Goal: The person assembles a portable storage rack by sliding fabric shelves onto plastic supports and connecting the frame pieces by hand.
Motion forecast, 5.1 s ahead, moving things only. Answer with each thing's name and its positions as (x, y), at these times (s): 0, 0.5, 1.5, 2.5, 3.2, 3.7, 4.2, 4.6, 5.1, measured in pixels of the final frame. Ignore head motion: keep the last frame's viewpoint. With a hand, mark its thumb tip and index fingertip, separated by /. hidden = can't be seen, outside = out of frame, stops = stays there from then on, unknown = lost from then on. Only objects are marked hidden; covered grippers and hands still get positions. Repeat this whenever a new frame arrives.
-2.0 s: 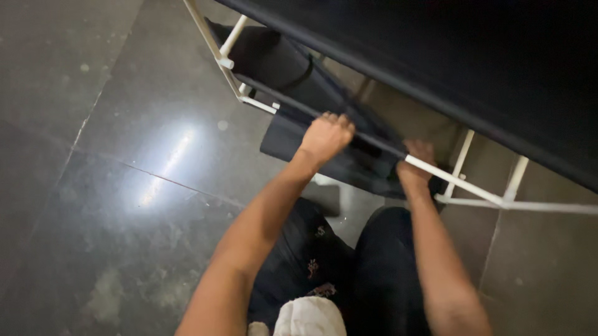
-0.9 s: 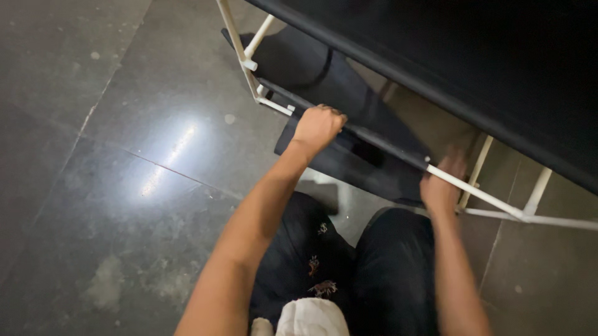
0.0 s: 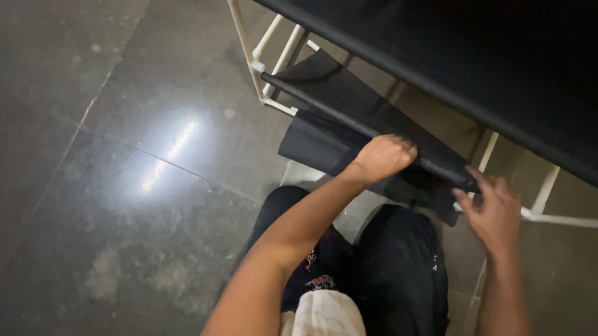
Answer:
white pipe storage rack with black shelves: (453, 75) (457, 71) (446, 56) (441, 55) (445, 55) (445, 59) (445, 54) (446, 58) (446, 59)
black fabric shelf with rod: (364, 112) (373, 120) (382, 127) (385, 128) (393, 130) (397, 132) (402, 137) stops
left hand: (406, 156)/(408, 152) (344, 115)/(345, 110) (308, 83)/(308, 93) (261, 67)/(265, 53) (266, 69)/(270, 56) (268, 69)/(273, 58) (275, 74)/(278, 63) stops
right hand: (465, 196)/(469, 171) (462, 181)/(482, 184) (430, 160)/(435, 153) (438, 163)/(438, 158) (438, 157)/(443, 156) (441, 158)/(445, 156) (448, 157)/(452, 153) stops

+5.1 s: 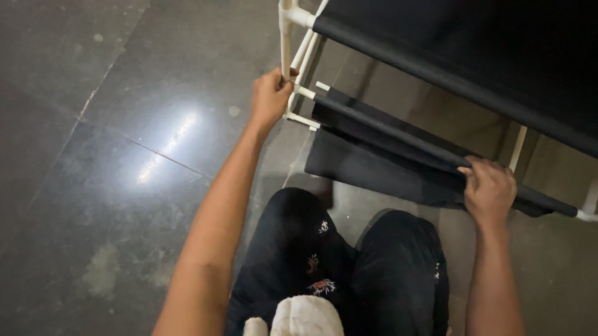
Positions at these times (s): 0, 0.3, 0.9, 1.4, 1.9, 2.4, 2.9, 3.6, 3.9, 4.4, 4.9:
white pipe storage rack with black shelves: (462, 65) (461, 66) (458, 61) (450, 83) (452, 79) (421, 65) (382, 18) (397, 59) (436, 83) (421, 74) (411, 71)
black fabric shelf with rod: (420, 149) (420, 150) (421, 145) (421, 141) (445, 138) stops
left hand: (290, 82)/(293, 73) (289, 83)/(293, 73) (291, 82)/(294, 72) (281, 87)/(285, 79) (275, 100)/(261, 84) (416, 167)/(392, 144) (495, 162)/(471, 141) (387, 178)/(383, 168) (351, 135)/(351, 129) (301, 97)/(287, 71) (320, 146)/(288, 116)
right hand: (468, 166)/(469, 163) (465, 167)/(469, 165) (467, 168)/(467, 160) (446, 161)/(446, 152) (590, 190)/outside (541, 184)/(551, 175) (437, 163)/(445, 153) (499, 121)/(502, 108) (491, 169)/(494, 162) (350, 190)/(352, 176) (357, 207)/(350, 194)

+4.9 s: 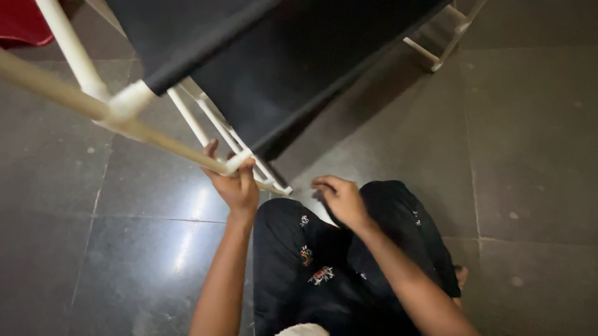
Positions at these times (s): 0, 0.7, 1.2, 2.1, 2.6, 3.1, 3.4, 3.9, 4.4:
white pipe storage rack with black shelves: (271, 61) (266, 83) stops
black fabric shelf with rod: (304, 126) (304, 126) (288, 133) (265, 144) (327, 105) (327, 119) (323, 121) (335, 118) (344, 117)
left hand: (250, 155)/(211, 143) (217, 167)/(195, 175) (241, 136)/(236, 139) (250, 149)/(247, 146) (241, 155)/(238, 151) (233, 159)/(238, 154) (253, 149)/(270, 170) (275, 142)/(280, 139) (266, 147)/(278, 144)
right hand: (322, 189)/(311, 180) (325, 195)/(320, 193) (329, 203)/(329, 199) (328, 203)/(328, 198) (338, 181)/(334, 181) (350, 101)/(350, 109) (344, 115)/(335, 102) (354, 116)/(343, 110) (371, 109)/(369, 103)

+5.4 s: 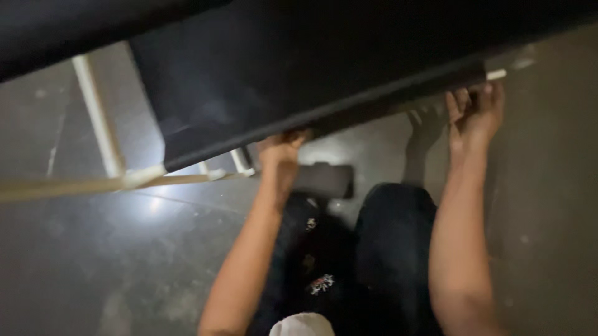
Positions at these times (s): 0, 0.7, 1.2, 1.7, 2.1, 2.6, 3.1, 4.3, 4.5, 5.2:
white pipe storage rack with black shelves: (299, 61) (299, 61) (299, 61) (298, 54) (297, 56) (296, 58) (287, 52) (276, 59) (294, 58) (293, 50)
black fabric shelf with rod: (374, 107) (382, 107) (370, 107) (353, 114) (352, 115) (353, 118) (353, 114) (347, 116) (353, 115) (345, 93)
left hand: (275, 127)/(280, 119) (283, 115)/(287, 107) (283, 115)/(289, 110) (274, 120)/(282, 113) (275, 122)/(278, 114) (293, 127)/(296, 119) (313, 121)/(319, 113) (318, 122)/(320, 116) (321, 123)/(323, 118) (252, 128)/(257, 138)
right hand: (492, 92)/(499, 83) (519, 76)/(514, 85) (517, 73)/(504, 73) (525, 77)/(538, 56) (516, 79)/(532, 59) (510, 84)/(520, 69) (505, 93)/(513, 80) (501, 92)/(506, 80) (498, 96)/(505, 89) (291, 116)/(296, 129)

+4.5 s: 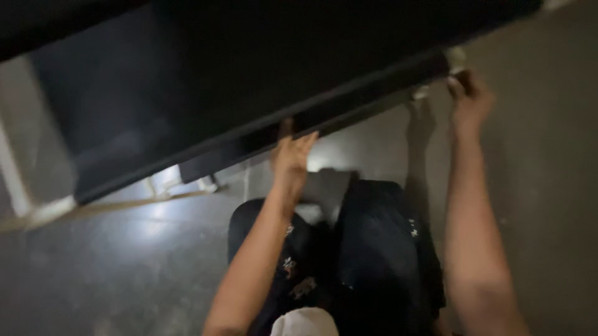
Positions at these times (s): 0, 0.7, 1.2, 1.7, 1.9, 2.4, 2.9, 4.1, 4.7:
white pipe storage rack with black shelves: (252, 65) (245, 58) (246, 58) (256, 58) (257, 54) (249, 59) (251, 59) (275, 64) (226, 103)
black fabric shelf with rod: (318, 115) (272, 113) (262, 118) (271, 113) (274, 109) (260, 111) (261, 114) (293, 96) (273, 125)
left hand: (286, 127)/(290, 121) (218, 140)/(225, 150) (171, 162)/(191, 152) (173, 162)/(193, 150) (179, 169)/(195, 161) (171, 167)/(163, 158) (173, 167)/(166, 159) (199, 158)/(194, 151) (187, 151)/(188, 151)
right hand: (455, 80)/(460, 72) (254, 124)/(261, 135) (259, 123)/(258, 130) (264, 121)/(259, 128) (262, 121)/(257, 128) (257, 119)/(258, 129) (257, 121)/(260, 131) (276, 115)/(284, 127) (328, 116)/(321, 114)

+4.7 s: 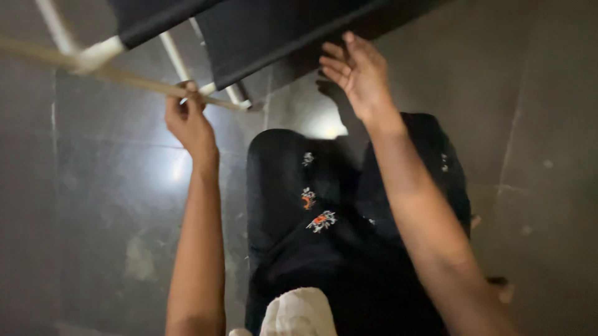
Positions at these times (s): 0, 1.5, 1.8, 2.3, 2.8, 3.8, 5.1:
white pipe storage rack with black shelves: (234, 23) (216, 36) (217, 24) (242, 13) (246, 8) (258, 11) (304, 15)
black fabric shelf with rod: (280, 28) (280, 28) (280, 28) (280, 28) (330, 9) (312, 21) (326, 8)
left hand: (196, 84)/(198, 85) (173, 79)/(167, 73) (172, 79)/(169, 70) (124, 75)/(93, 69) (446, 33)/outside outside (132, 82)/(137, 78)
right hand: (353, 40)/(345, 40) (372, 83)/(365, 81) (369, 82)/(361, 80) (413, 68)/(405, 65) (501, 2)/outside outside (393, 86)/(395, 75)

